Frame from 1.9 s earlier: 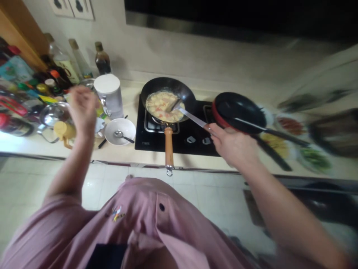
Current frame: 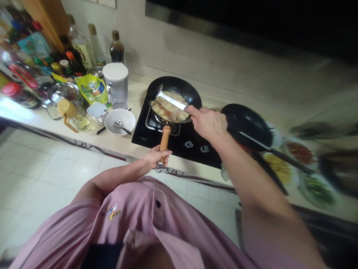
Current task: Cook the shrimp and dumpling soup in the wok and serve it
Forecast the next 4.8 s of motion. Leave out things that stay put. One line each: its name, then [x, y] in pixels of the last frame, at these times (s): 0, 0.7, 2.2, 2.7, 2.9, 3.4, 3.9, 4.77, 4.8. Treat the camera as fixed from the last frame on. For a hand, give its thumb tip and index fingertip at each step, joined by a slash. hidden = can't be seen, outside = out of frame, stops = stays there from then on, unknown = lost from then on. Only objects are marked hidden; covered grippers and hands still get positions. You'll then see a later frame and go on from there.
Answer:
metal spatula with wooden handle: [175, 102] [192, 98] [198, 113] [216, 121] [215, 118] [201, 117] [202, 117] [197, 104] [193, 104]
right hand: [192, 117]/[188, 110] [203, 118]/[204, 112] [208, 132]/[210, 126] [253, 137]/[253, 126] [241, 127]/[241, 121] [221, 130]/[223, 124] [231, 138]/[229, 127] [209, 129]/[212, 119] [204, 128]/[207, 118]

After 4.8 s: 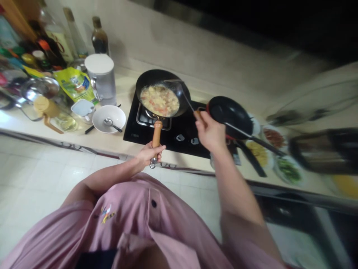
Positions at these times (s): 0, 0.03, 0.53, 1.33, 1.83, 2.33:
metal spatula with wooden handle: [186, 97] [182, 98] [165, 99] [169, 109] stops
silver stove knob: [180, 137] [180, 137] [180, 138] [181, 139] [176, 146] [171, 146]
right hand: [199, 121]/[200, 112] [194, 121]/[196, 111] [170, 118]/[171, 110] [179, 140]/[185, 137] [182, 142]/[187, 141] [186, 135]/[194, 132]

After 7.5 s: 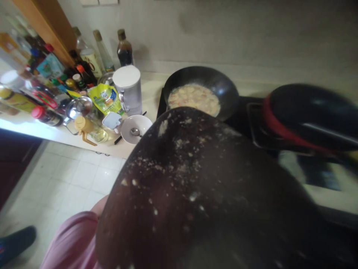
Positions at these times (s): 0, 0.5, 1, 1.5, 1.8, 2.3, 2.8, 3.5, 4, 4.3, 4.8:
metal spatula with wooden handle: hidden hidden [254, 106] [210, 99] [204, 102] [230, 95] [225, 110] [256, 96] [262, 110] [245, 108] [274, 109]

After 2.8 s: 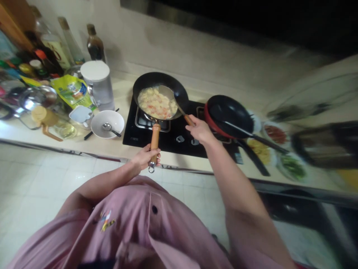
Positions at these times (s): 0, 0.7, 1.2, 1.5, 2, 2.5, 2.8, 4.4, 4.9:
metal spatula with wooden handle: [180, 109] [195, 99] [197, 108] [189, 107] [202, 107] [196, 110] [193, 114] [179, 118] [173, 118]
right hand: [186, 126]/[188, 115] [216, 128]/[213, 115] [229, 127]/[218, 119] [209, 122]/[203, 115] [243, 123]/[227, 117] [227, 125]/[215, 119] [230, 128]/[218, 123] [197, 136]/[194, 125] [191, 136]/[188, 126]

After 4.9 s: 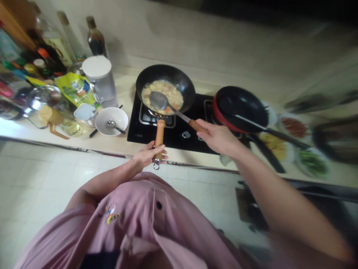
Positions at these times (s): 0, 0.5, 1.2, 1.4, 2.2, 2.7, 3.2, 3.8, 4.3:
metal spatula with wooden handle: [178, 114] [182, 105] [187, 94] [187, 91] [170, 98] [173, 104] stops
small white plastic spoon: hidden hidden hidden hidden hidden [113, 124] [97, 120] [95, 118] [101, 119]
left hand: [167, 144]/[161, 146] [164, 143]/[158, 145] [161, 143]/[155, 145] [158, 141]/[152, 144] [94, 125]/[76, 109] [100, 126]/[84, 110] [81, 114]/[84, 111] [79, 113]/[83, 110] [78, 113]/[83, 111]

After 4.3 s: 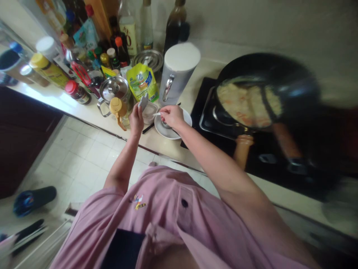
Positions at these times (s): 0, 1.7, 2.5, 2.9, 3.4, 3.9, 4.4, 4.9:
small white plastic spoon: [157, 114] [158, 114] [317, 80] [301, 85] [309, 84] [356, 85] [247, 90] [157, 116]
right hand: [160, 113]/[158, 113] [162, 114]/[160, 113] [339, 93]/[351, 87] [322, 97]/[331, 91] [327, 99]/[339, 93] outside [264, 98]/[273, 93] [169, 111]/[172, 93]

